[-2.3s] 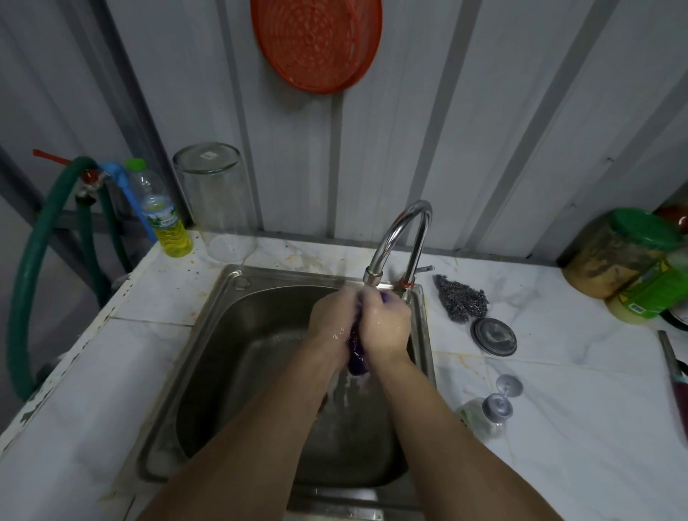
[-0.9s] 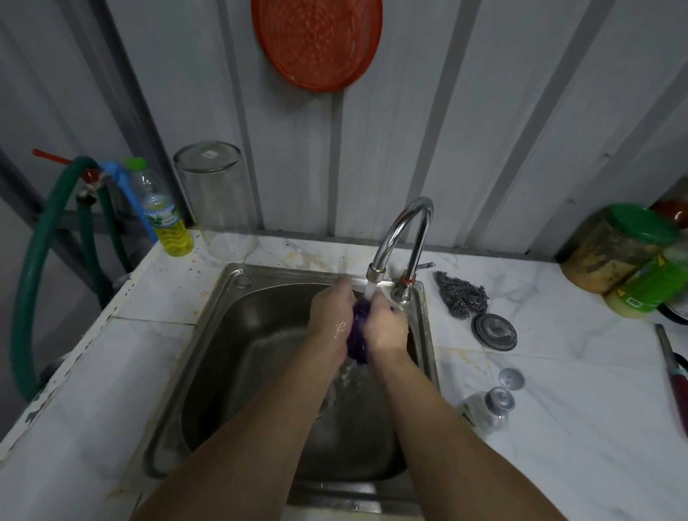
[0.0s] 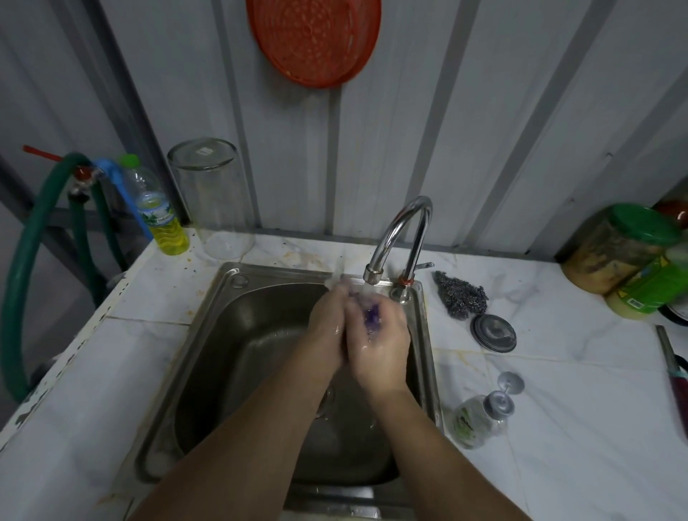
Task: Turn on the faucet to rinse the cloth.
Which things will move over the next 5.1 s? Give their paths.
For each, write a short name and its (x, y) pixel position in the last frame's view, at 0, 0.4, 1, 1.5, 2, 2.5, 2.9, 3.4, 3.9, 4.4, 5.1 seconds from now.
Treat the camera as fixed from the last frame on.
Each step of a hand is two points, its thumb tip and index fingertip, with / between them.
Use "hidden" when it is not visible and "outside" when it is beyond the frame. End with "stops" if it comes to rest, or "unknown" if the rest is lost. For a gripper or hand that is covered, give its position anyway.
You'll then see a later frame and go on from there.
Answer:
purple cloth: (370, 318) (356, 348) (363, 326) (356, 334) (358, 319) (359, 328) (350, 308) (357, 332) (356, 313) (368, 342) (358, 329)
left hand: (356, 285)/(372, 304) (350, 296)/(361, 304) (351, 298)/(358, 301) (368, 297)/(375, 301) (352, 295)/(360, 301) (324, 275)/(350, 291) (322, 280)/(327, 283) (365, 294)/(376, 299) (361, 282)/(370, 292) (358, 306)/(366, 282) (338, 285)/(352, 301)
right hand: (349, 305)/(352, 304) (357, 307)/(344, 314) (379, 317)/(380, 299) (365, 286)/(358, 296) (346, 315)/(344, 305) (373, 286)/(359, 293) (341, 323)/(356, 301) (364, 285)/(360, 298) (355, 291)/(354, 289) (370, 305)/(375, 299) (346, 335)/(352, 324)

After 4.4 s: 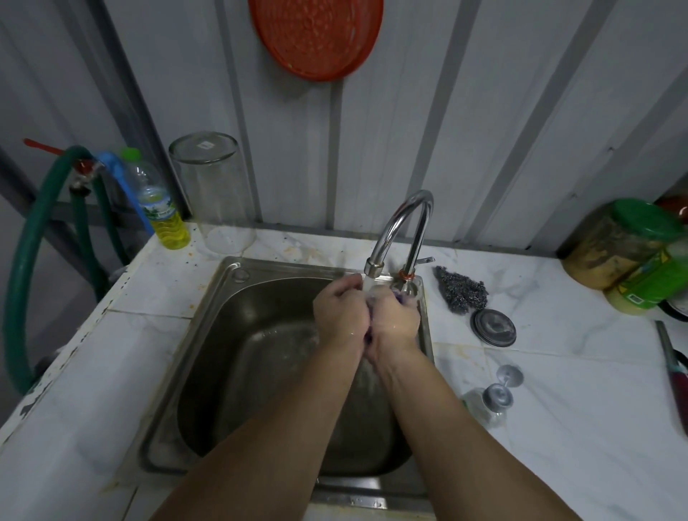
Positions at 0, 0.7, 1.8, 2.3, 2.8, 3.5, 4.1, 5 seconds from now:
purple cloth: (369, 335) (359, 322) (358, 321) (367, 317) (363, 321) (371, 309) (370, 319) (381, 311)
left hand: (358, 299)/(367, 276) (339, 278)/(353, 295) (351, 280)/(356, 293) (359, 286)/(376, 289) (373, 288)/(382, 297) (360, 273)/(363, 281) (367, 287)/(366, 280) (364, 303)/(371, 293)
right hand: (371, 299)/(376, 293) (347, 328)/(353, 317) (350, 333)/(354, 308) (372, 292)/(365, 291) (364, 283)/(361, 282) (354, 313)/(359, 288) (372, 289)/(361, 291) (453, 256)/(458, 250)

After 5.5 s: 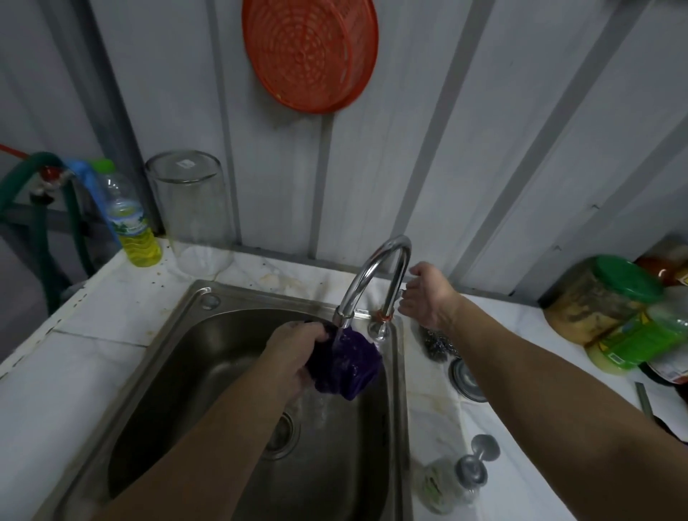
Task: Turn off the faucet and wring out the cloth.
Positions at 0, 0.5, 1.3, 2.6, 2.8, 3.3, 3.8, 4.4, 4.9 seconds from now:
purple cloth: (344, 362) (337, 365) (311, 397) (296, 388) (273, 404) (282, 359) (308, 339) (278, 386) (245, 434)
left hand: (327, 342)/(332, 333) (318, 348)/(321, 338) (317, 371)/(319, 391) (305, 399)/(307, 425) (293, 403)/(298, 438) (298, 419)/(285, 424) (305, 410)/(297, 399) (248, 347)/(251, 349) (232, 388)/(275, 349)
right hand: (410, 274)/(413, 288) (408, 272)/(408, 286) (324, 349)/(320, 349) (324, 340)/(266, 368) (284, 349)/(264, 337) (264, 347)/(269, 345) (292, 341)/(294, 341) (307, 385)/(301, 355) (248, 407)/(265, 369)

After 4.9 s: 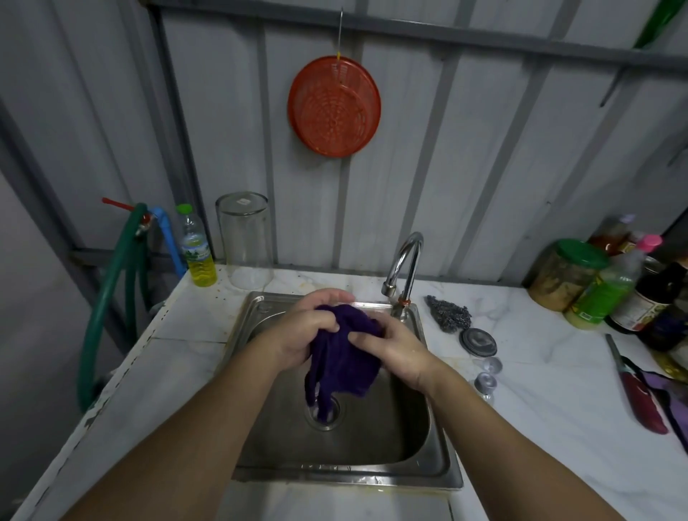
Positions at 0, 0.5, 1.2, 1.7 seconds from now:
purple cloth: (342, 357) (367, 379) (439, 465) (444, 484)
left hand: (330, 330)/(352, 304) (347, 363)/(345, 329) (394, 430)/(398, 399) (405, 441)/(398, 416)
right hand: (345, 335)/(344, 320) (381, 349)/(369, 341) (474, 464)/(468, 448) (481, 490)/(486, 484)

